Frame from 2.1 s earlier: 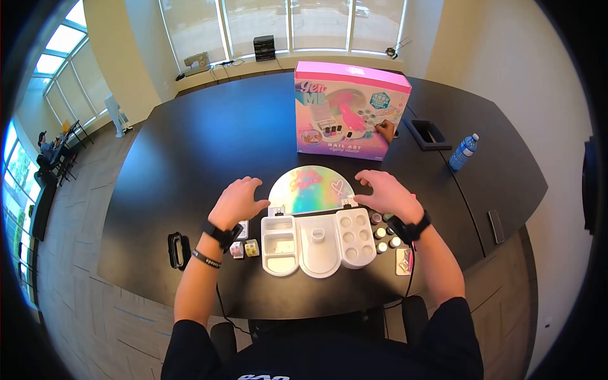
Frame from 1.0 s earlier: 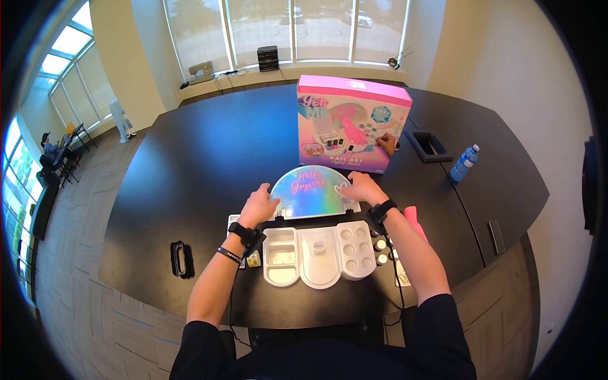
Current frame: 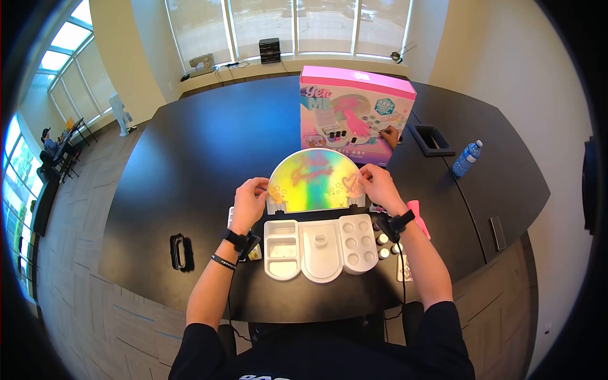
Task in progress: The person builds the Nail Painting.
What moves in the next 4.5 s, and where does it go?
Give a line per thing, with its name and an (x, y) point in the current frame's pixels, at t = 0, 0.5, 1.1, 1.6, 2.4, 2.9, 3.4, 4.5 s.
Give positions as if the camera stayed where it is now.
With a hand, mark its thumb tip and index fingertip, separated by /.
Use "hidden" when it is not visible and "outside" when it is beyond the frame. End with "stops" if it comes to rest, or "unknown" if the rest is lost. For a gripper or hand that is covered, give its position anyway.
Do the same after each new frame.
holographic semicircular backdrop panel: (315, 181) (317, 190) (318, 197) (318, 202) (319, 206) stops
left hand: (265, 191)/(267, 180) (268, 197)/(271, 187) (267, 205)/(269, 198) (268, 208)/(269, 201) (270, 217)/(271, 211) (272, 218)/(276, 212) (273, 218)/(273, 215) (273, 219)/(277, 211)
right hand: (358, 178)/(359, 173) (362, 189)/(363, 184) (363, 197)/(365, 191) (364, 201)/(365, 196) (362, 210)/(363, 205) stops

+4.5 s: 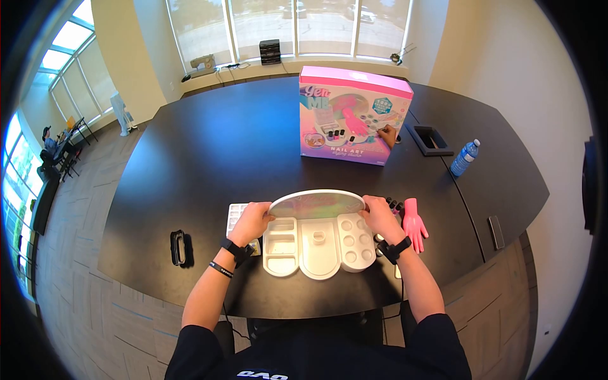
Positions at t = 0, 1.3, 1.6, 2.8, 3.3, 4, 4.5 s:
pink practice hand: (413, 222) (413, 222) (413, 222) (412, 221) (417, 218) (361, 217) (320, 233)
left hand: (273, 215)/(276, 208) (273, 216)/(273, 195) (261, 218)/(259, 193) (291, 266)/(289, 244) (287, 268)/(290, 251) (287, 267)/(291, 251) (288, 276)/(292, 250)
right hand: (359, 210)/(362, 205) (362, 210)/(364, 194) (394, 202)/(400, 188) (402, 232)/(416, 211) (410, 227)/(422, 211) (364, 228)/(380, 192) (317, 250)/(333, 213)

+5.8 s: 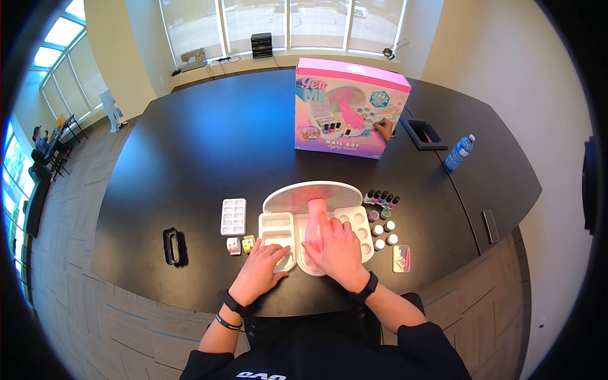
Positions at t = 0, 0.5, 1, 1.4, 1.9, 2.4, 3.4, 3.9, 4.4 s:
right hand: (306, 243)/(322, 211) (302, 245)/(319, 213) (302, 246)/(319, 214) (301, 244)/(320, 213) (304, 243)/(320, 211) (340, 232)/(346, 213) (364, 245)/(369, 242) stops

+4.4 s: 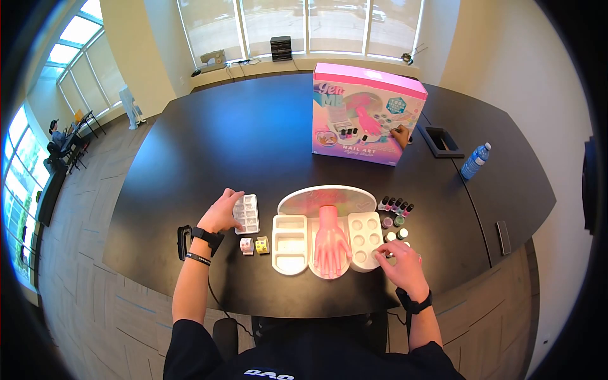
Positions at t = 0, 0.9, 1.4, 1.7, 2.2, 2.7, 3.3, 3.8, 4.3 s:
small white compartment case: (246, 214) (256, 205) (287, 213) stops
left hand: (240, 227)/(243, 192) (238, 199)/(244, 187) (274, 205)/(275, 196) (275, 206)/(278, 198) (277, 209)/(279, 198) (254, 223)/(253, 213) (247, 248)/(245, 234) (247, 255)/(247, 233) (247, 246)/(248, 232)

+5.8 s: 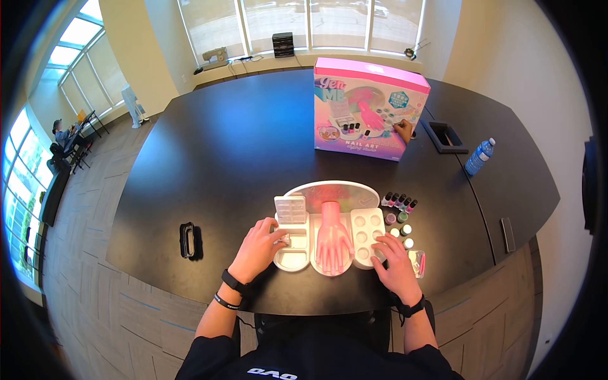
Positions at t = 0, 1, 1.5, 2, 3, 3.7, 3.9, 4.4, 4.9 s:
yellow sticker roll: hidden hidden (264, 241) (261, 234) (297, 236) stops
left hand: (282, 243)/(284, 231) (277, 241)/(277, 228) (263, 248)/(262, 228) (262, 241)/(260, 228) (292, 243)/(295, 230) (294, 242)/(298, 232) (293, 242)/(299, 231) (289, 240)/(290, 231) (291, 254)/(291, 244)
right hand: (373, 257)/(374, 246) (373, 257)/(374, 246) (373, 258)/(374, 245) (372, 258)/(374, 246) (372, 257)/(374, 246) (373, 257)/(374, 246) (372, 257)/(374, 246) (372, 257)/(373, 246) (383, 245)/(385, 234)

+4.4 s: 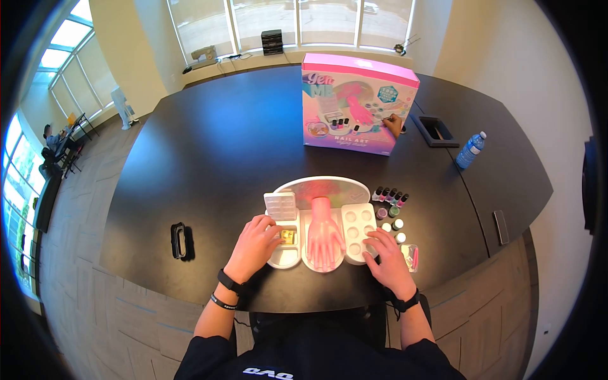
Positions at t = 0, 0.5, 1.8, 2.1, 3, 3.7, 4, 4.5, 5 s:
nail polish bottle with black cap: (377, 194) (377, 194) (378, 194) (382, 194) (326, 252) (302, 249) (273, 245) (269, 251) (269, 250)
left hand: (279, 238)/(281, 228) (282, 252)/(282, 241) (281, 256)/(281, 250) (281, 251)/(281, 246) (317, 259)/(319, 241) (297, 257)/(304, 237) (276, 252)/(277, 235) (270, 253)/(275, 242) (270, 253)/(275, 239)
right hand: (365, 253)/(365, 241) (375, 240)/(376, 229) (382, 190)/(378, 186) (386, 188)/(383, 184) (336, 252)/(330, 242) (323, 263)/(319, 250) (335, 260)/(332, 250) unknown

